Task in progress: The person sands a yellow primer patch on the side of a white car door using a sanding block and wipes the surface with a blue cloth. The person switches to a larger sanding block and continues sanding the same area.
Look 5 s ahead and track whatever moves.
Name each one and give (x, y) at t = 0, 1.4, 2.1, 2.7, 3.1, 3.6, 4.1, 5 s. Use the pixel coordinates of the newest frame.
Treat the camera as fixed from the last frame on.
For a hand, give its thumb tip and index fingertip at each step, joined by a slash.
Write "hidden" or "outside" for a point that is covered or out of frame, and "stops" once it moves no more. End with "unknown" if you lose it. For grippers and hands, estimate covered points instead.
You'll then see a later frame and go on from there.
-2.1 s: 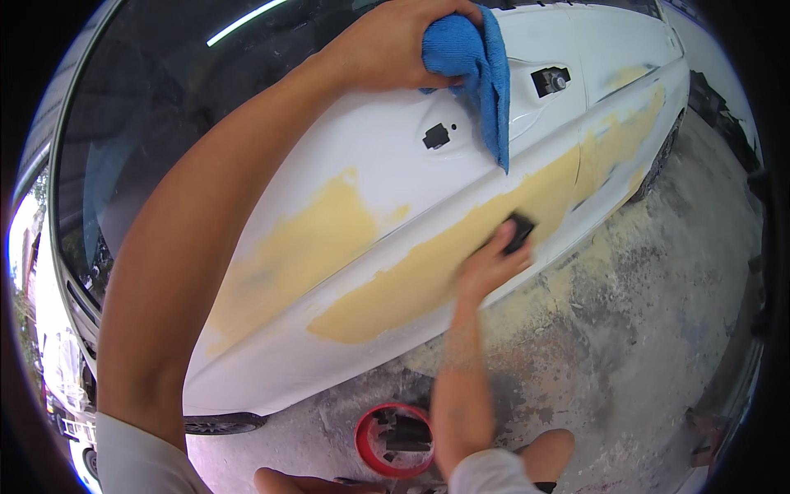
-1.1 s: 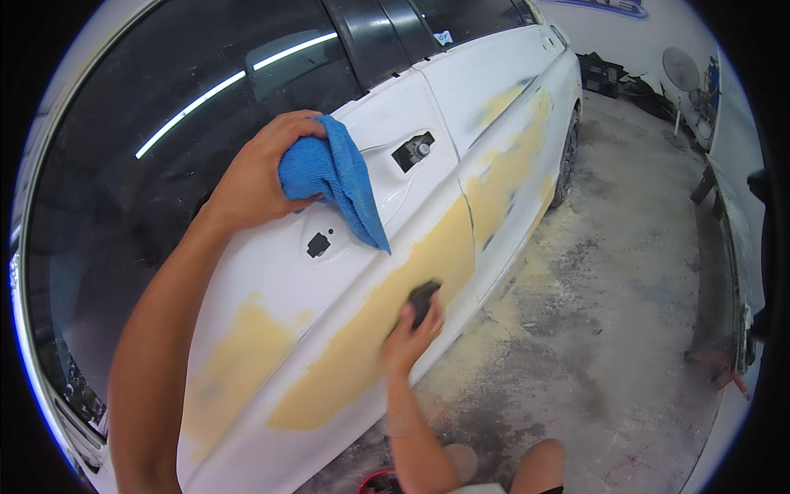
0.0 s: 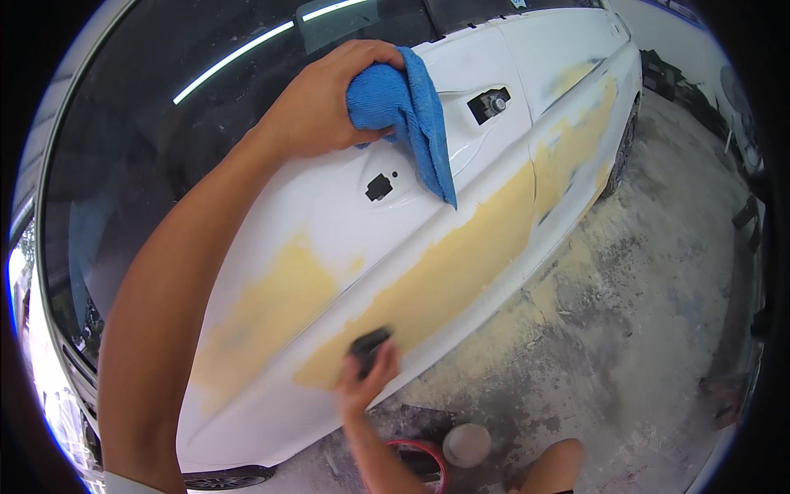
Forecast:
black sanding block: (368, 350) (532, 198) (336, 362) (332, 365) (343, 357) (365, 349) (361, 335) (526, 202)
right hand: (368, 334)/(410, 316) (502, 214)/(525, 208) (335, 353)/(373, 334) (325, 362)/(364, 340) (347, 346)/(386, 326) (361, 344)/(400, 323) (354, 334)/(389, 314) (499, 214)/(521, 204)

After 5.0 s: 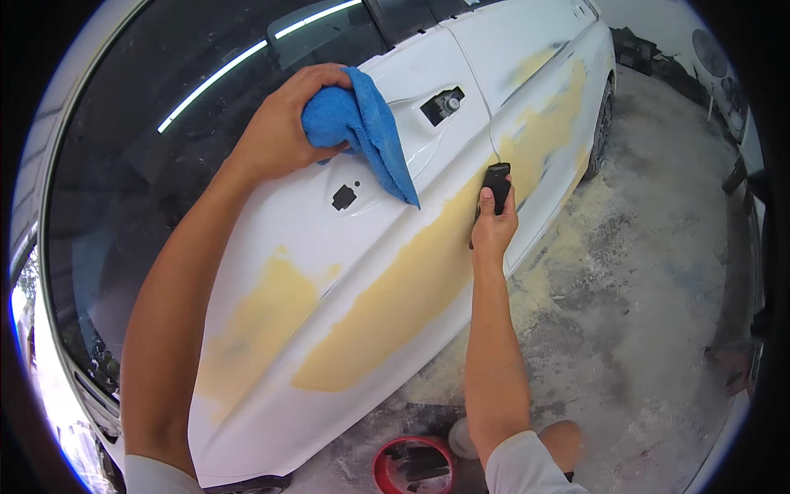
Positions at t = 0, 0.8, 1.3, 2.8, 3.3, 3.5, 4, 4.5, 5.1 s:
black sanding block: (495, 190) (340, 359) (349, 351) (360, 360) (477, 242) (475, 242) (472, 241) (472, 243) (487, 230)
right hand: (469, 204)/(492, 192) (323, 360)/(359, 338) (328, 357)/(366, 334) (409, 303)/(436, 284) (467, 255)/(472, 244) (466, 259)/(475, 251) (456, 253)/(475, 240) (457, 250)/(476, 238) (472, 245)/(504, 230)

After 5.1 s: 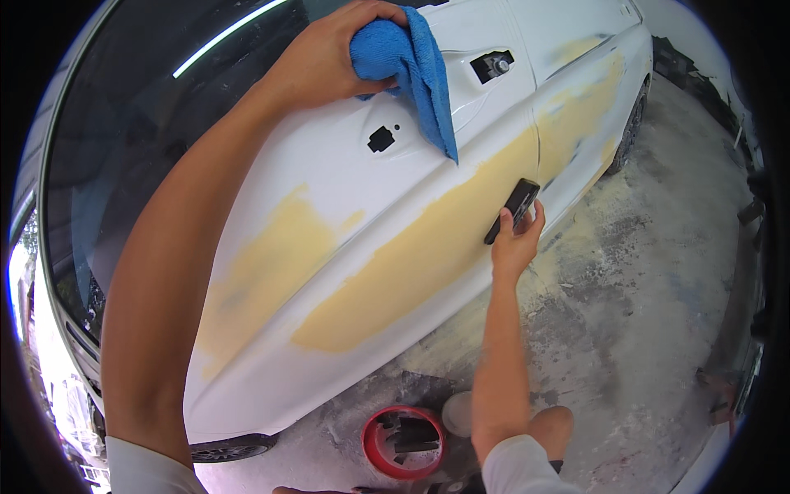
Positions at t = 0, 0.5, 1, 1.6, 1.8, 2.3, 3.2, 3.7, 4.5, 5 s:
black sanding block: (515, 206) (524, 199) (521, 202) (460, 261) (429, 290) (420, 298) (361, 333) (359, 331) (531, 192) (528, 195)
left hand: (381, 86)/(403, 25) (374, 86)/(402, 27) (372, 84)/(396, 21) (379, 89)/(402, 26) (375, 89)/(396, 27) (370, 83)/(395, 24) (361, 90)/(391, 28) (367, 87)/(393, 27) (372, 86)/(395, 27) (366, 92)/(392, 28)
right hand: (498, 218)/(532, 208) (502, 223)/(520, 207) (504, 220)/(522, 204) (442, 270)/(469, 256) (415, 294)/(441, 282) (398, 308)/(423, 296) (357, 341)/(382, 319) (353, 339)/(378, 317) (509, 211)/(530, 197) (514, 216)/(532, 201)

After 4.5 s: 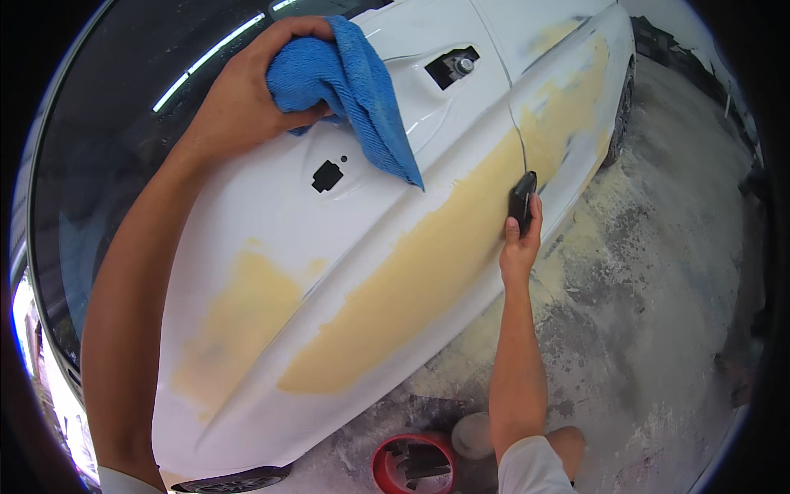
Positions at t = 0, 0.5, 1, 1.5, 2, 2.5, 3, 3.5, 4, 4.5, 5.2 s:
black sanding block: (522, 201) (520, 204) (517, 205) (511, 223) (487, 254) (505, 232) (504, 240) (502, 229) (450, 272) (453, 276) (496, 231)
right hand: (501, 225)/(523, 207) (506, 230)/(525, 211) (500, 235)/(522, 218) (490, 238)/(517, 228) (481, 260)/(501, 248) (499, 233)/(522, 222) (488, 255)/(511, 239) (493, 256)/(508, 234) (456, 291)/(454, 267) (455, 295)/(461, 271) (484, 260)/(502, 238)

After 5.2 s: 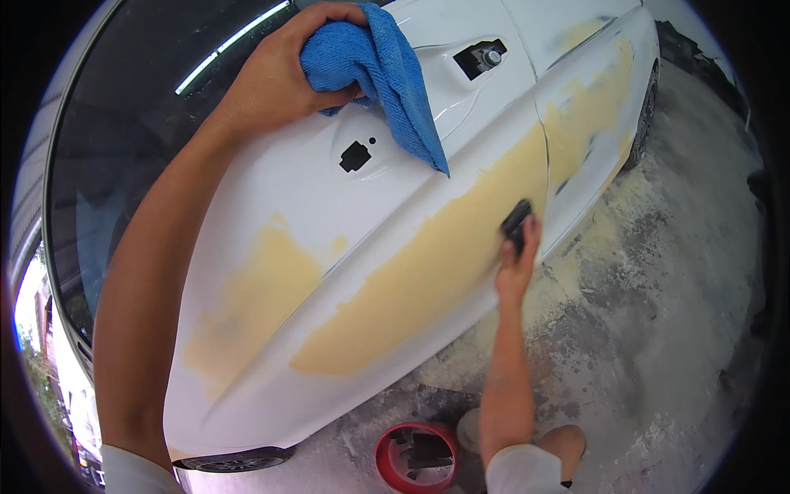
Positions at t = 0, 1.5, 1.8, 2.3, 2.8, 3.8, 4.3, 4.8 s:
black sanding block: (516, 225) (512, 228) (472, 273) (437, 295) (426, 306) (376, 338) stops
right hand: (502, 253)/(521, 232) (503, 244)/(518, 223) (461, 290)/(477, 268) (430, 307)/(444, 285) (417, 320)/(415, 305) (364, 354)/(370, 334) (357, 349)/(348, 341) (360, 344)/(352, 331)

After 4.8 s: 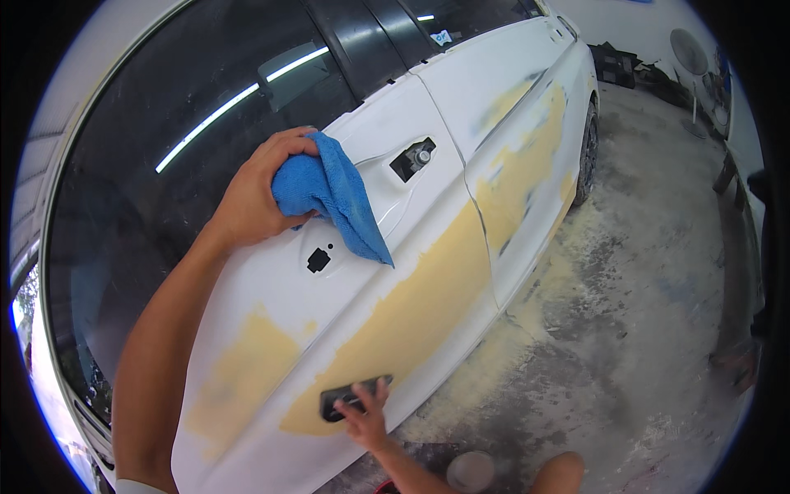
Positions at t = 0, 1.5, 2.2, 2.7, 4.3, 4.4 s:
black sanding block: (352, 399) (315, 418) (472, 210) (474, 250) (460, 228) (459, 227)
left hand: (302, 219)/(317, 157) (318, 209)/(328, 150) (306, 216)/(316, 156) stops
right hand: (340, 408)/(331, 397) (306, 423)/(309, 400) (451, 226)/(477, 219) (470, 250)/(483, 250) stops

